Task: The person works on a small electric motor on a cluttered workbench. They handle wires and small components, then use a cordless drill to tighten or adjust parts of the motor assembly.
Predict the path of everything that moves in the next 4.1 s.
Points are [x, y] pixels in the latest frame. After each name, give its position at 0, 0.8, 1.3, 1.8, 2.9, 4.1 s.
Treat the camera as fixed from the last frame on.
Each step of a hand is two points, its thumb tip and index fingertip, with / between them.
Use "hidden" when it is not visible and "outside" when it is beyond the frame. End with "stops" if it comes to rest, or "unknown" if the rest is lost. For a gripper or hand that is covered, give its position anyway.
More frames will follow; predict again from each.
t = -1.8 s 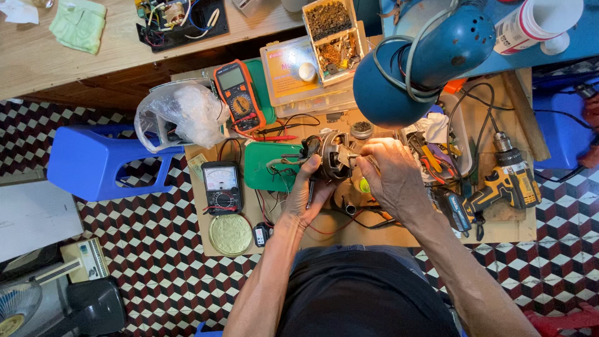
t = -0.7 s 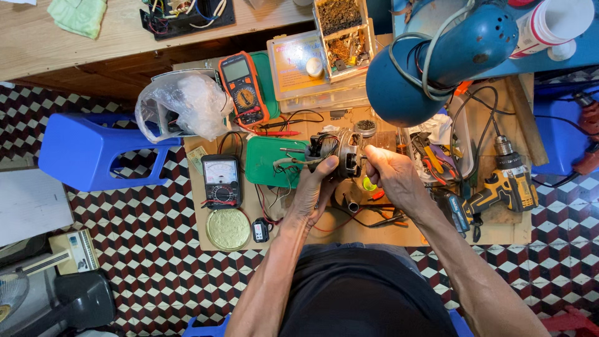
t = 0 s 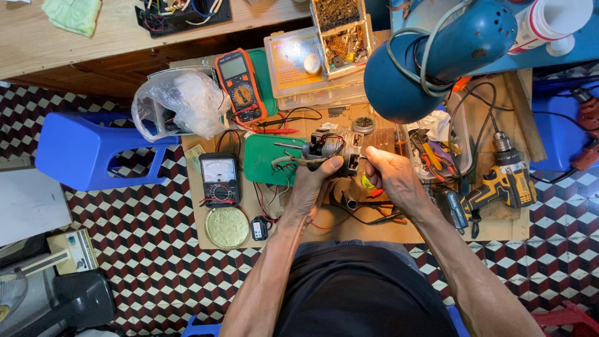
small electric motor: [334, 154] [333, 163] [309, 161] [298, 163] [293, 174] [284, 180]
left hand: [338, 162]/[336, 147] [343, 179]/[319, 140] [288, 166]/[305, 147] [270, 167]/[292, 149] [263, 181]/[290, 161] [254, 187]/[283, 165]
right hand: [372, 150]/[371, 177] [380, 158]/[370, 181] [410, 171]/[411, 165] [403, 169]/[402, 165] [357, 208]/[370, 178] [378, 181]/[387, 163]

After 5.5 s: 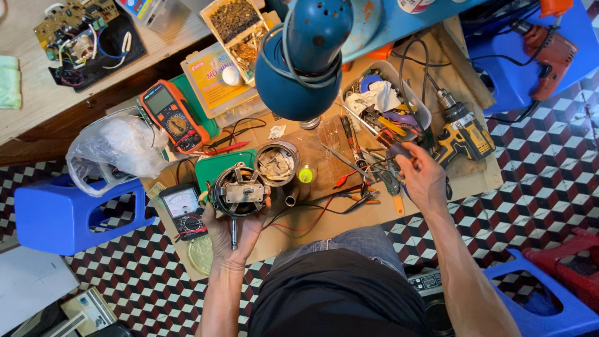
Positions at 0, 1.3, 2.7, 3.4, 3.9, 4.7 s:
small electric motor: [240, 191] [250, 195] [221, 222] [191, 255] [189, 263] [244, 229]
orange and black screwdriver: [391, 143] [384, 131] [393, 136] stops
small metal screw: hidden hidden [244, 168] [244, 168] [246, 176] [250, 196]
left hand: [208, 206]/[236, 178] [212, 206]/[248, 173] [191, 240]/[222, 203] [160, 281]/[190, 238] [158, 288]/[194, 244] [212, 244]/[249, 207]
right hand: [398, 157]/[402, 144] [384, 150]/[392, 136] [364, 202]/[365, 192] [287, 151]/[288, 133] [251, 153]/[252, 149] [259, 197]/[260, 184]

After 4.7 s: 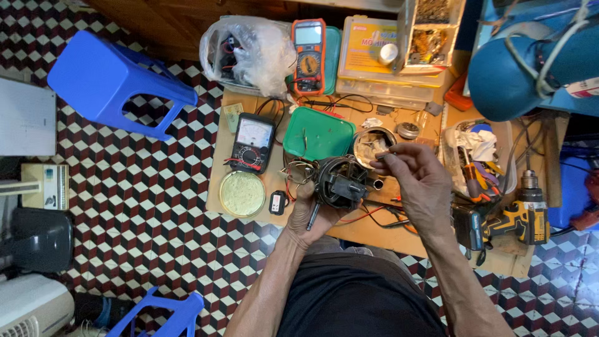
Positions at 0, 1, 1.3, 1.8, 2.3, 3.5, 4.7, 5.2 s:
small electric motor: [340, 183] [379, 177] [380, 177] [385, 177] [389, 178] [392, 182] [383, 174] [388, 154]
left hand: [313, 181]/[345, 169] [371, 197]/[370, 161] [370, 188]/[377, 169] [377, 196]/[376, 163] [380, 197]/[378, 163] [386, 202]/[381, 164] [381, 187]/[378, 164] [385, 160]/[383, 148]
right hand: [392, 158]/[391, 150] [413, 163]/[410, 159] [426, 159]/[413, 158] [418, 166]/[421, 172] [423, 167]/[422, 167] [428, 167]/[424, 176] [414, 157]/[413, 157] [411, 140]/[406, 137]

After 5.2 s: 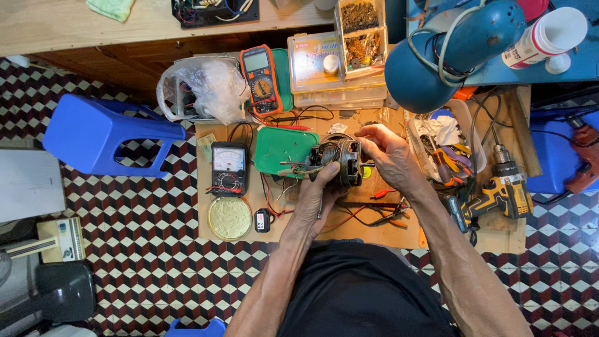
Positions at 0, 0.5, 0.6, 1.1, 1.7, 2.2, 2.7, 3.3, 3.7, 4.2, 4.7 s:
small electric motor: [338, 161] [342, 152] [343, 153] [344, 153] [340, 155] [312, 153] [211, 173] [248, 156] [261, 161] [256, 169] [274, 177]
left hand: [333, 168]/[336, 155] [348, 155]/[343, 144] [353, 156]/[346, 143] [356, 160]/[345, 144] [350, 163]/[341, 143] [302, 157]/[309, 141] [183, 187]/[218, 160] [220, 162]/[250, 149] [247, 169]/[263, 161] [247, 178]/[259, 167] [254, 170]/[278, 163]
right hand: [362, 143]/[358, 139] [367, 133]/[363, 132] [367, 131]/[363, 132] [371, 132]/[366, 131] [368, 132]/[364, 133] [420, 134]/[402, 131] [285, 179]/[289, 169] [293, 163]/[296, 157] [253, 173]/[256, 166] [247, 181]/[252, 176] [260, 190]/[259, 173]

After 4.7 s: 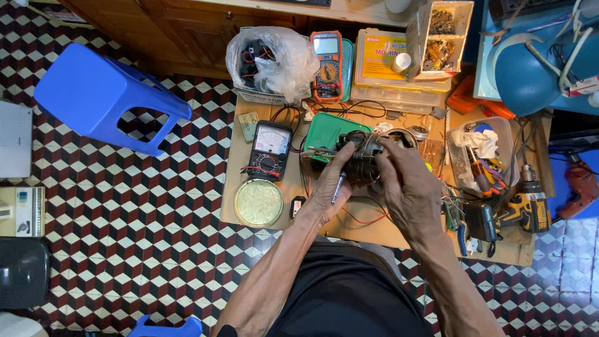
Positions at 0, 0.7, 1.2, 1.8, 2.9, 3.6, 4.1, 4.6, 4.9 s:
small electric motor: [361, 157] [370, 162] [370, 161] [371, 163] [336, 151] [311, 146] [316, 144] [324, 144] [336, 149]
left hand: [348, 147]/[363, 145] [357, 157]/[367, 154] [362, 165]/[369, 158] [362, 164]/[368, 159] [316, 145]/[336, 136] [278, 142]/[327, 136] [283, 141]/[331, 136] [292, 140]/[331, 135] [306, 144]/[339, 142]
right hand: [377, 163]/[380, 146] [382, 175]/[388, 163] [380, 183]/[386, 165] [379, 181]/[384, 171] [392, 160]/[395, 151] [357, 171]/[356, 164] [353, 170]/[352, 162] [369, 172]/[374, 163] [365, 170]/[371, 161]

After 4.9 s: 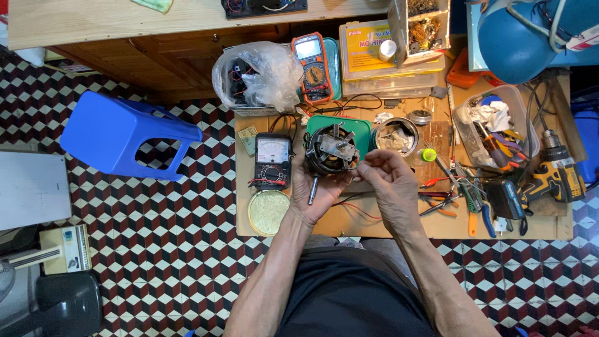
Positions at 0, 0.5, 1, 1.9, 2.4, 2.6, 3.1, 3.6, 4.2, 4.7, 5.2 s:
small electric motor: [332, 151] [353, 155] [412, 167] [462, 169] [458, 168] [456, 165] [426, 163] [421, 155] [418, 154] [414, 161] [434, 163]
crumpled white rag: [489, 115] [489, 115] [489, 115] [489, 115] [489, 115] [489, 115] [466, 112] [463, 124] [461, 127] [447, 125] [474, 128]
yellow and black cordless drill: [555, 178] [555, 178] [555, 178] [555, 178] [555, 178] [555, 178] [555, 178] [555, 178] [555, 178] [555, 178] [530, 169]
left hand: [301, 150]/[335, 143] [324, 154]/[351, 146] [388, 171]/[405, 154] [447, 176]/[449, 161] [445, 172]/[445, 158] [440, 168]/[444, 156] [411, 169]/[410, 156] [404, 158]/[405, 148] [397, 160]/[411, 144] [392, 164]/[410, 146] [424, 170]/[418, 151]
right hand: [363, 167]/[368, 157] [379, 172]/[381, 165] [438, 183]/[437, 174] [490, 185]/[484, 177] [491, 182]/[486, 174] [473, 176]/[468, 171] [481, 113]/[480, 107] [488, 120]/[484, 115] [485, 124]/[481, 116] [473, 137]/[474, 117] [522, 174]/[514, 181]

